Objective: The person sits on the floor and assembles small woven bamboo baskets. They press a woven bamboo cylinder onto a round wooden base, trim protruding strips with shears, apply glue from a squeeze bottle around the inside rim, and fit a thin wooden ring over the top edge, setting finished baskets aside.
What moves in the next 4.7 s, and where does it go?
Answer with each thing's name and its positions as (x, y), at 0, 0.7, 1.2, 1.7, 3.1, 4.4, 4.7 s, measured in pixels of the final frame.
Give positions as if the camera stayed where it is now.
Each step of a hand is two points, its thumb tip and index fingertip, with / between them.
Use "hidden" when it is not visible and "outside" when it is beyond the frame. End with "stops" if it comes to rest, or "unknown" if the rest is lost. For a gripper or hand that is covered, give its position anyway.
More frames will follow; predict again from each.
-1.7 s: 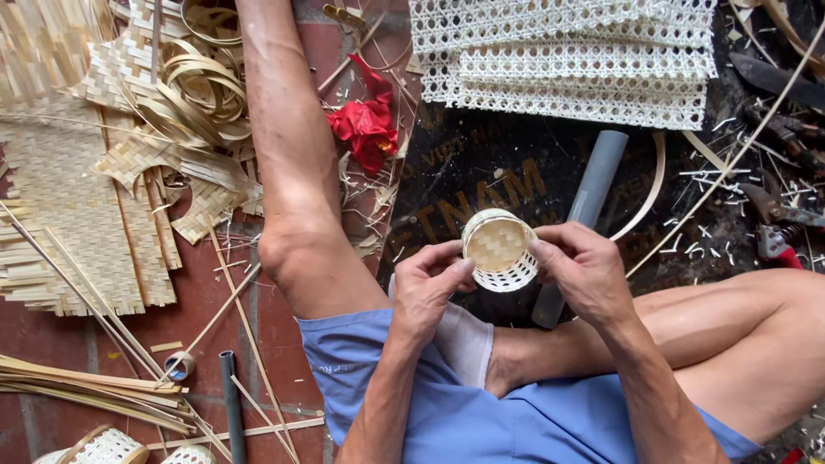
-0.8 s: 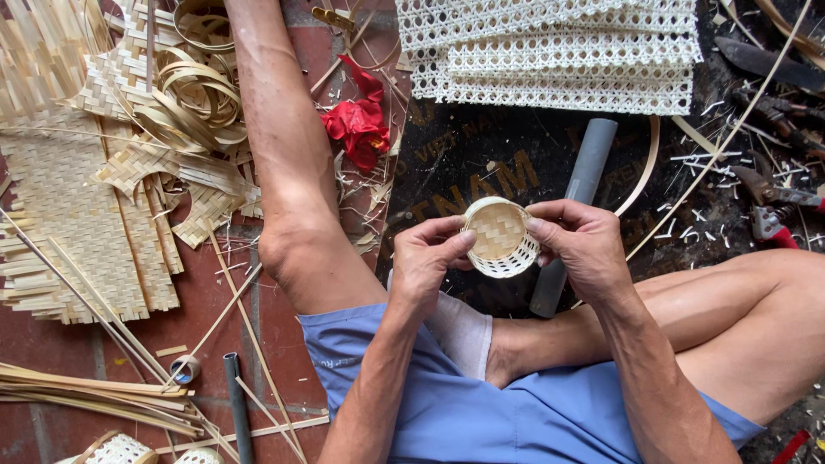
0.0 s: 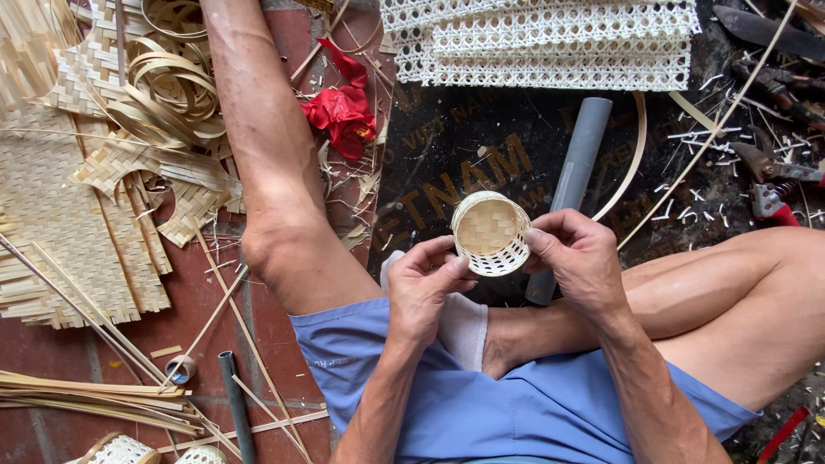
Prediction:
wide curved bamboo rim strip: (635, 161) (635, 161) (738, 183) (644, 278) (497, 194) (487, 196) (484, 197)
left hand: (460, 258)/(458, 239) (430, 241)/(432, 221) (522, 283)/(510, 254) (472, 272)/(478, 250) (495, 294)/(507, 271) (479, 264)/(484, 249) (475, 269)/(481, 252)
right hand: (527, 232)/(526, 230) (558, 247)/(555, 236) (815, 276)/(788, 273) (819, 277)/(790, 297) (550, 292)/(532, 263) (538, 273)/(518, 250) (537, 271)/(515, 249)

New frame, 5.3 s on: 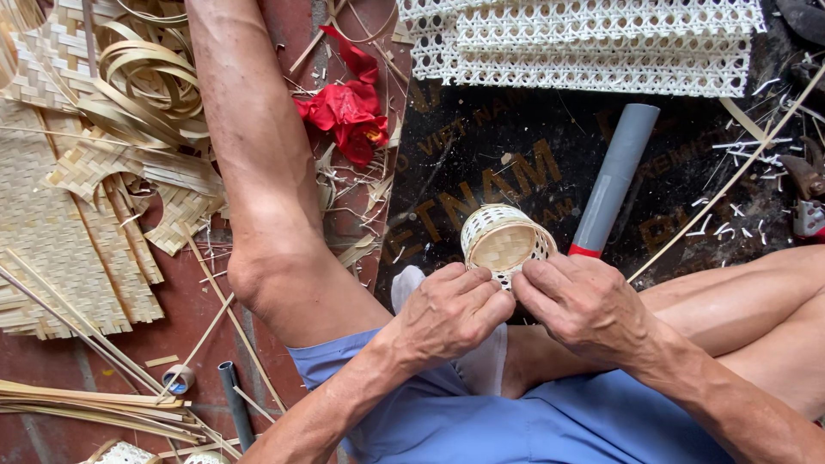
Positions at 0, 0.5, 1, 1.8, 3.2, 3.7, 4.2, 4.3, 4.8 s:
small woven bamboo basket: (507, 246) (505, 221) (504, 211) (499, 237) (503, 231) (507, 215) stops
wide curved bamboo rim strip: (508, 226) (507, 211) (506, 210) (486, 225) (505, 218) stops
left hand: (498, 312)/(498, 303) (492, 284)/(496, 265) (489, 278)/(509, 242) (492, 298)/(518, 275) (491, 291)/(520, 277) (492, 271)/(498, 250) (492, 264)/(497, 239) (493, 262)/(498, 238) (497, 268)/(500, 246)
right hand: (538, 306)/(522, 276) (550, 283)/(531, 263) (528, 278)/(522, 249) (500, 224)/(515, 210) (542, 292)/(524, 261) (550, 265)/(532, 241) (547, 261)/(532, 236) (548, 264)/(533, 237) (548, 270)/(523, 244)

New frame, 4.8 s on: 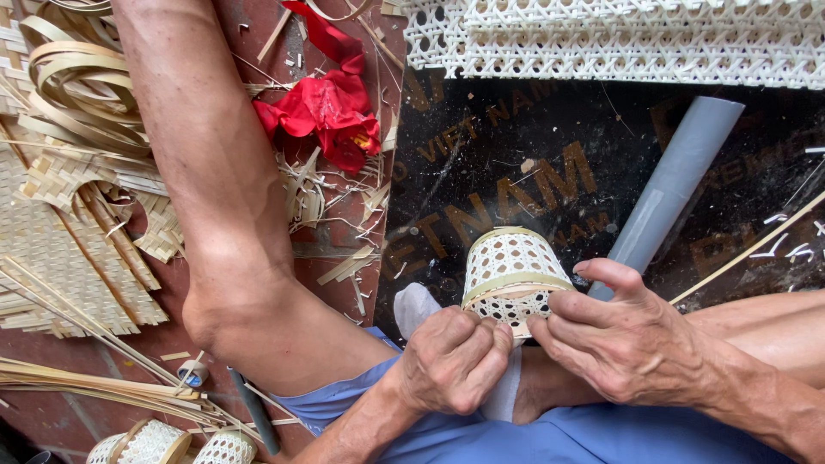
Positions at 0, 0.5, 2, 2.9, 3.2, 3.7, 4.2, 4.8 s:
small woven bamboo basket: (516, 278) (513, 278) (540, 384) (538, 368) (534, 349) (513, 347) (510, 329) (515, 338)
left hand: (501, 348)/(505, 326) (497, 346)/(503, 325) (506, 353)/(508, 355) (502, 324)/(502, 332) (498, 305)/(495, 306) (472, 349)/(446, 315) (471, 356)/(465, 319) (489, 379)/(469, 320)
right hand: (566, 354)/(535, 320) (555, 342)/(524, 311) (567, 347)/(580, 363) (549, 326)/(552, 322) (542, 303)/(544, 299) (577, 359)/(581, 333) (559, 342)/(563, 332) (548, 361)/(564, 348)

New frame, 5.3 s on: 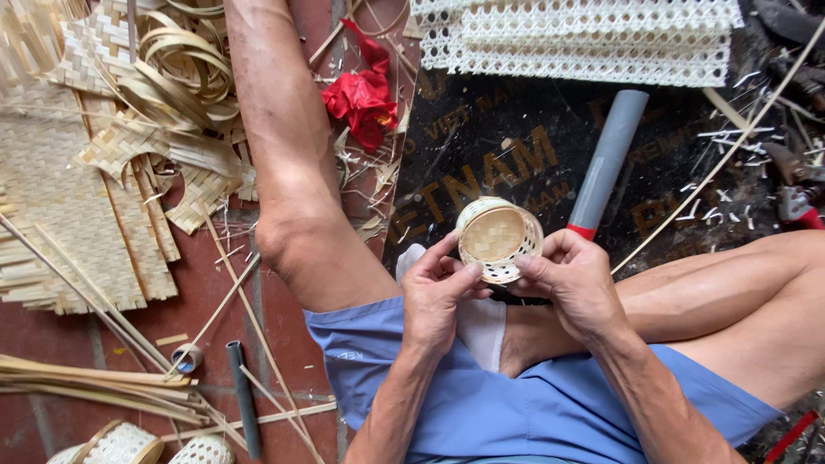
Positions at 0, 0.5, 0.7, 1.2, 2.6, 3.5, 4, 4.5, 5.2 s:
small woven bamboo basket: (499, 240) (503, 267) (494, 266) (498, 271) (487, 228) (508, 248) (509, 247) (512, 251) (515, 256)
long thin bamboo binding strip: (731, 152) (731, 152) (731, 152) (731, 152) (691, 169) (679, 161) (673, 161) (676, 157) (695, 261)
left hand: (474, 267)/(461, 231) (477, 290)/(469, 263) (474, 259)/(466, 253) (474, 253)/(475, 238) (459, 212)/(458, 196) (480, 244)/(488, 236) (481, 244)/(490, 237) (484, 252)/(491, 245) (500, 253)/(493, 251)
right hand: (524, 258)/(534, 257) (536, 289)/(553, 281) (520, 272)/(538, 273) (511, 250)/(508, 237) (538, 212)/(508, 196) (576, 228)/(512, 218) (576, 226)/(515, 222) (564, 230)/(506, 229) (521, 236)/(528, 227)

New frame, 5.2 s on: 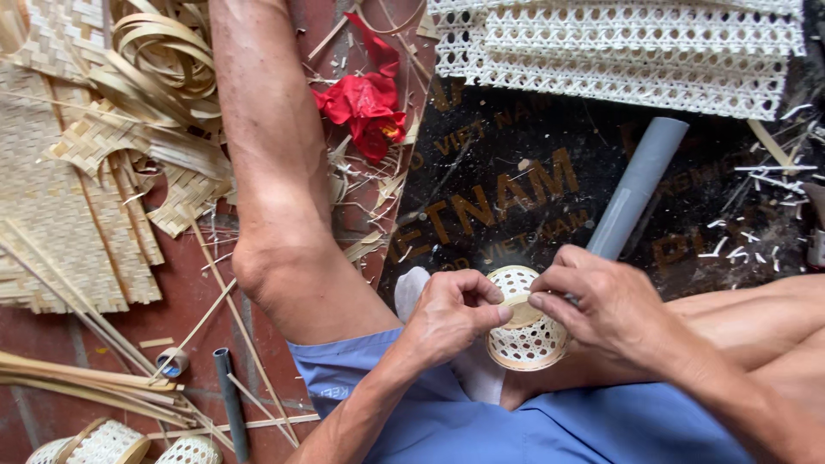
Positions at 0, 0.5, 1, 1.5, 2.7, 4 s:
small woven bamboo basket: (523, 320) (521, 335) (511, 315) (492, 317) (521, 337) (516, 331)
long thin bamboo binding strip: (730, 354) (739, 452) (604, 203) (556, 199) (701, 354) (547, 202)
left hand: (507, 312)/(499, 305) (513, 319)/(499, 303) (489, 317)/(479, 312) (477, 345)/(471, 336) (502, 336)/(492, 325) (498, 359)/(490, 346)
right hand: (532, 298)/(540, 287) (536, 313)/(540, 307) (529, 321)/(537, 301) (477, 318)/(478, 313) (517, 328)/(521, 317) (507, 331)/(501, 323)

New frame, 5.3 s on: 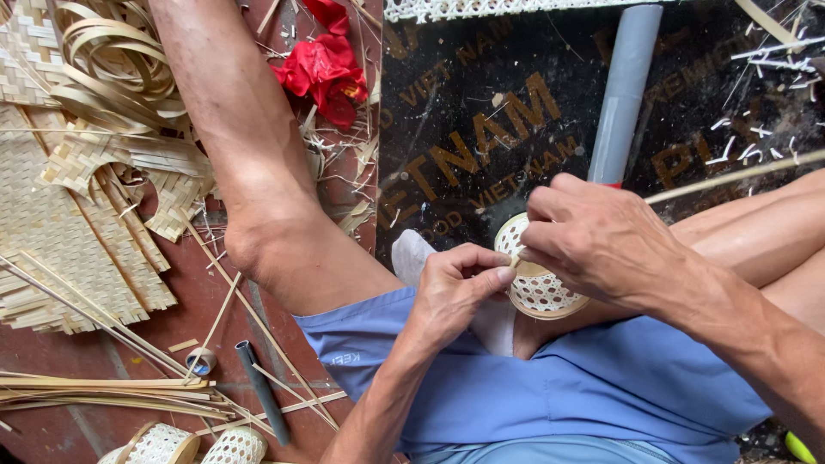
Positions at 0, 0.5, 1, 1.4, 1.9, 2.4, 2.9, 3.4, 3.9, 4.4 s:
small woven bamboo basket: (539, 269) (541, 272) (540, 265) (531, 262) (532, 261) (530, 240) (530, 231) (523, 244) (525, 249) (528, 254)
long thin bamboo binding strip: (728, 178) (638, 168) (572, 160) (510, 131) (555, 123) (600, 96) (596, 87) (625, 83) (674, 180) (737, 304)
left hand: (507, 270)/(508, 263) (515, 261)/(513, 255) (507, 288)/(506, 278) (504, 290)/(504, 271) (501, 285)/(503, 265) (483, 212)/(492, 204) (480, 204)/(488, 197) (487, 250)/(489, 235) (491, 259)/(491, 246) (516, 242)/(504, 238)
right hand: (534, 253)/(545, 241) (529, 250)/(537, 239) (526, 278)/(520, 268) (508, 265)/(504, 256) (517, 273)/(508, 262) (537, 206)/(541, 192) (535, 191)/(543, 187) (548, 208)/(532, 185) (543, 230)/(541, 221) (538, 230)/(543, 225)

